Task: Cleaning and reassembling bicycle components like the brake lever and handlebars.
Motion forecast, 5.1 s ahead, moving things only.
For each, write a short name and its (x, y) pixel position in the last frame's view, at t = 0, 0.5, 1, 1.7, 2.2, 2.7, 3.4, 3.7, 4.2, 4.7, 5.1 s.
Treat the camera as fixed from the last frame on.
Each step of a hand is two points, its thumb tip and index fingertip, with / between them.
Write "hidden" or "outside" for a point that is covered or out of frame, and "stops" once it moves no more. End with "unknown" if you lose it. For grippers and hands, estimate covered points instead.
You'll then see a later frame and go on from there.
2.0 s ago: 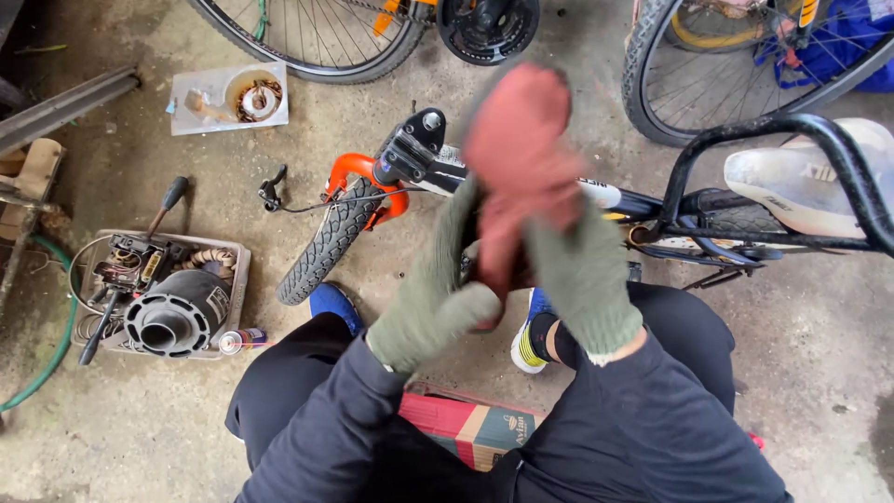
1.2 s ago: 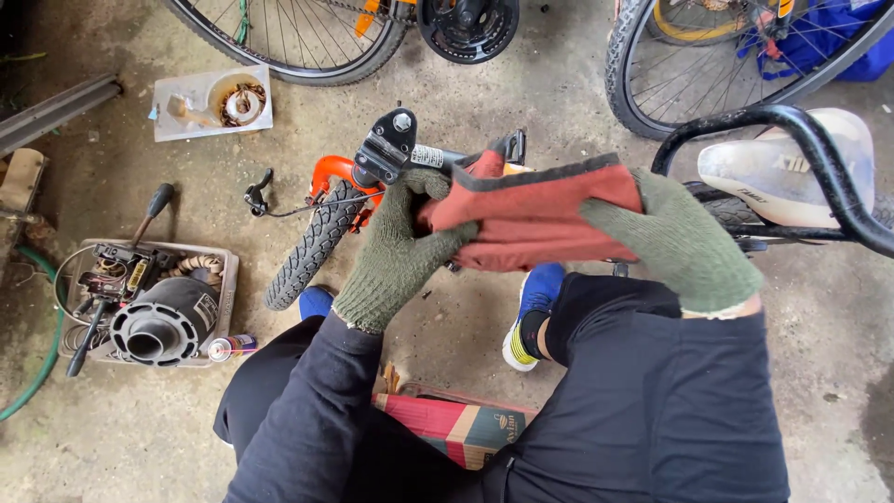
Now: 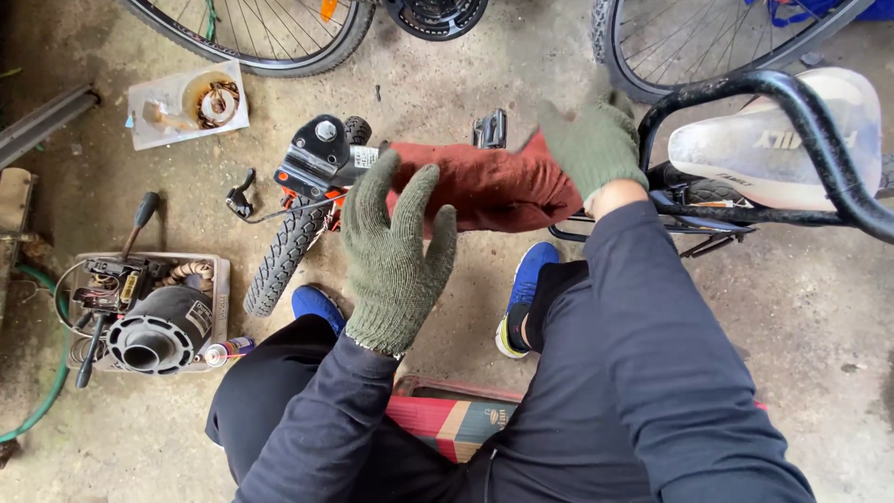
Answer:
red cloth with dark trim: (482, 186) (443, 195) (555, 188) (489, 216) (495, 207) (442, 215) stops
black brake lever with cable: (239, 198) (239, 198) (239, 198) (239, 198) (239, 198) (239, 198) (239, 198) (239, 198) (242, 221) (231, 254) (252, 239)
left hand: (438, 209)/(419, 164) (403, 212)/(369, 203) (454, 204)/(458, 173) (472, 151)/(445, 149) (486, 159)/(452, 158) (452, 251)/(451, 199) (137, 272)/(146, 258) (131, 257)/(145, 245) (30, 295)/(63, 278) (137, 249)/(195, 242) (204, 227)/(208, 226)
right hand: (541, 110)/(602, 73) (473, 158)/(470, 162) (439, 155)/(431, 146) (485, 143)/(504, 176) (509, 178)/(513, 180) (521, 141)/(520, 123) (238, 253)/(206, 236) (270, 236)/(277, 220) (241, 212)/(261, 204) (219, 283)/(206, 280) (332, 333)/(306, 296)

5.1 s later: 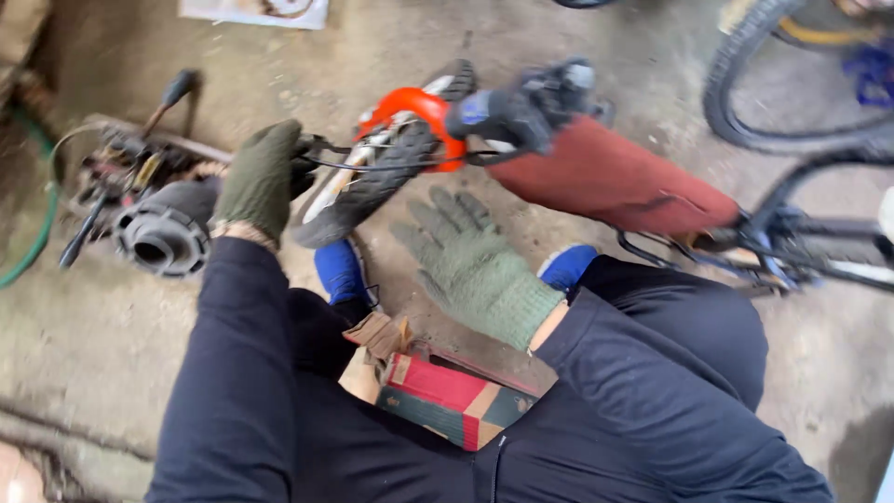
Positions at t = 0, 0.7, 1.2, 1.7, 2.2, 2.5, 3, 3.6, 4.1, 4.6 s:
black brake lever with cable: (307, 148) hidden hidden hidden hidden hidden hidden (325, 189) stops
old toothbrush: hidden (618, 311) (618, 311) (618, 311) (590, 299) (606, 299) (654, 300) (413, 253) (349, 271) (357, 245)
WD-40 spray can with red straw: (238, 264) (238, 264) (238, 264) (238, 264) (238, 264) (238, 264) (238, 264) (238, 264) (238, 264) (292, 275)
left hand: (294, 118)/(290, 120) (596, 387)/(615, 322) (713, 302)/(748, 238) (741, 294)/(758, 251) (705, 298)/(725, 249) (700, 293)/(713, 252) (608, 297)/(607, 275) (311, 302)/(309, 271) (280, 294)/(276, 271) (301, 276)/(289, 271)
right hand: (419, 268)/(405, 223) (743, 294)/(733, 264) (760, 293)/(753, 279) (621, 308)/(628, 302) (572, 308)/(583, 305) (577, 313)/(580, 316) (621, 306)/(614, 305) (426, 276)/(410, 246) (395, 290)/(398, 271) (403, 280)/(391, 248)

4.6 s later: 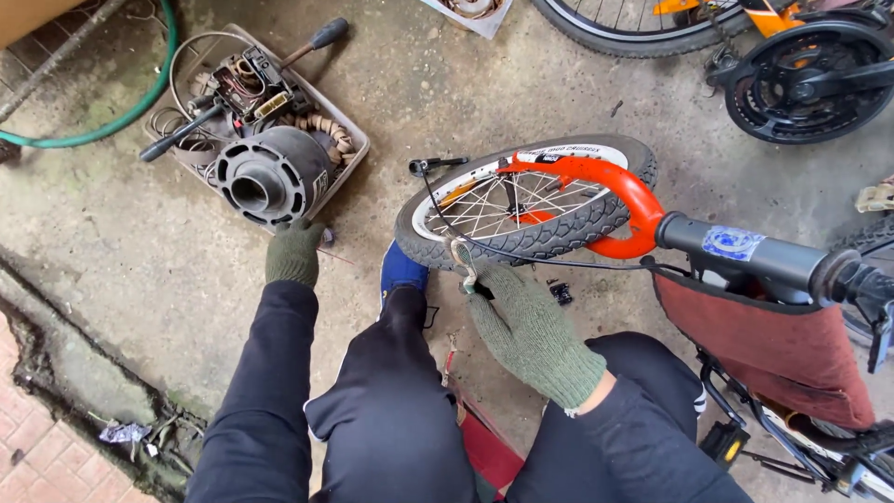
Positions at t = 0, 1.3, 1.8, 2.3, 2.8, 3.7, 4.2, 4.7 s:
old toothbrush: (465, 265) (689, 321) (718, 241) (694, 163) (700, 164) (681, 164) (664, 160) (659, 163)
WD-40 spray can with red straw: (323, 235) (729, 348) (747, 413) (623, 230) (611, 217) (621, 213) (615, 212) (628, 219)
left hand: (328, 237)/(318, 226) (616, 275)/(595, 117) (522, 229)/(471, 123) (538, 206)/(481, 105) (537, 202)/(504, 107) (539, 190)/(507, 106) (550, 176)/(493, 105) (548, 169)/(488, 101)
right hand: (469, 309)/(468, 267) (566, 310)/(622, 231) (605, 261)/(603, 223) (607, 215)/(597, 166) (608, 212)/(593, 167) (598, 208)/(585, 169) (585, 206)/(573, 171) (585, 209)/(568, 171)

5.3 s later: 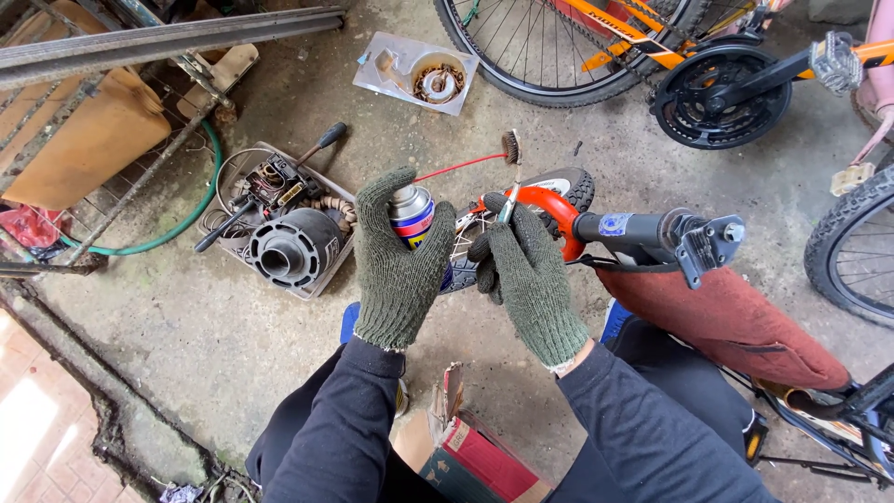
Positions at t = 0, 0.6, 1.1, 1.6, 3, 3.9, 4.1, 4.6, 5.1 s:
black brake lever with cable: hidden hidden hidden hidden (382, 192) (382, 192) (382, 192) (353, 202) (413, 196)
old toothbrush: (515, 182) (518, 181) (517, 179) (515, 179) (407, 241) (390, 220) (389, 188) (477, 257) (494, 263)
WD-40 spray can with red straw: (412, 218) (408, 215) (409, 213) (410, 215) (355, 278) hidden hidden (370, 301) (370, 301)
left hand: (450, 204)/(405, 169) (444, 199)/(401, 165) (443, 198)/(401, 165) (444, 198)/(405, 165) (367, 280)/(349, 273) (396, 286)/(352, 278) (391, 272)/(343, 274) (314, 192)/(345, 190) (402, 169)/(371, 171)
right hand: (501, 227)/(480, 223) (502, 225)/(483, 213) (501, 225)/(488, 201) (502, 223)/(489, 203) (437, 249)/(437, 242) (431, 244)/(426, 227) (412, 195)/(422, 195) (480, 267)/(474, 247) (517, 304)/(504, 283)

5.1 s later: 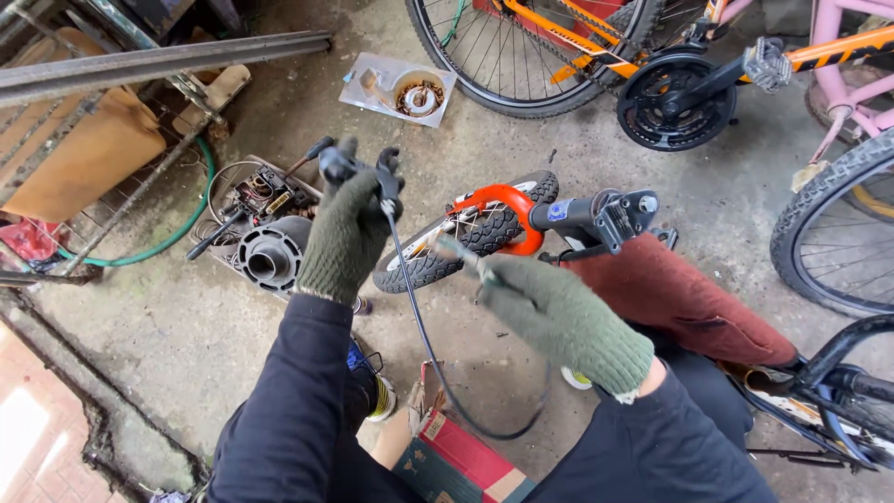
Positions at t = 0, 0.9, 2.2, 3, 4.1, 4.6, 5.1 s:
black brake lever with cable: (366, 175) (418, 207) (415, 206) (411, 235) (419, 228) (431, 200) (426, 191)
old toothbrush: (468, 257) (474, 206) (451, 234) (467, 273) (456, 247) (463, 219) (481, 193)
left hand: (381, 173)/(354, 175) (448, 235)/(445, 177) (441, 231)/(439, 182) (426, 244)/(451, 213) (416, 245)/(434, 219) (436, 229)/(435, 166) (422, 196)/(450, 195)
right hand: (488, 294)/(479, 276) (494, 247)/(493, 223) (470, 271)/(463, 254) (485, 293)/(480, 282) (478, 268)/(484, 261) (463, 261)/(475, 233) (472, 227)/(484, 206)

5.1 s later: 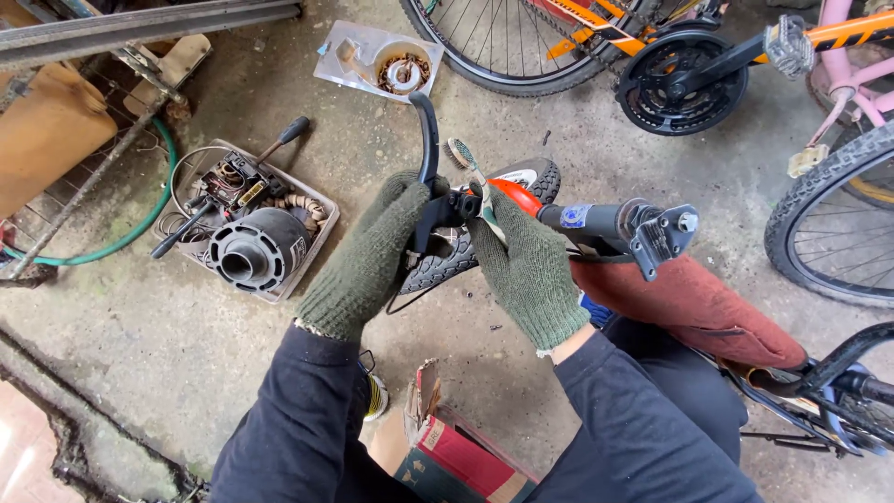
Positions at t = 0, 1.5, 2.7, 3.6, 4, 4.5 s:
black brake lever with cable: (436, 203) (381, 166) (397, 197) (436, 186) (397, 167) (404, 172)
old toothbrush: (479, 186) (426, 227) (418, 237) (459, 178) (443, 220) (439, 219)
left hand: (417, 194)/(446, 190) (336, 148)/(423, 129) (399, 176)/(410, 170) (386, 163)/(426, 165) (372, 140)/(394, 155) (387, 139)/(404, 162)
right hand: (470, 224)/(482, 200) (445, 274)/(447, 255) (432, 282)/(437, 257) (469, 232)/(468, 214) (463, 265)/(463, 242) (454, 265)/(453, 247)

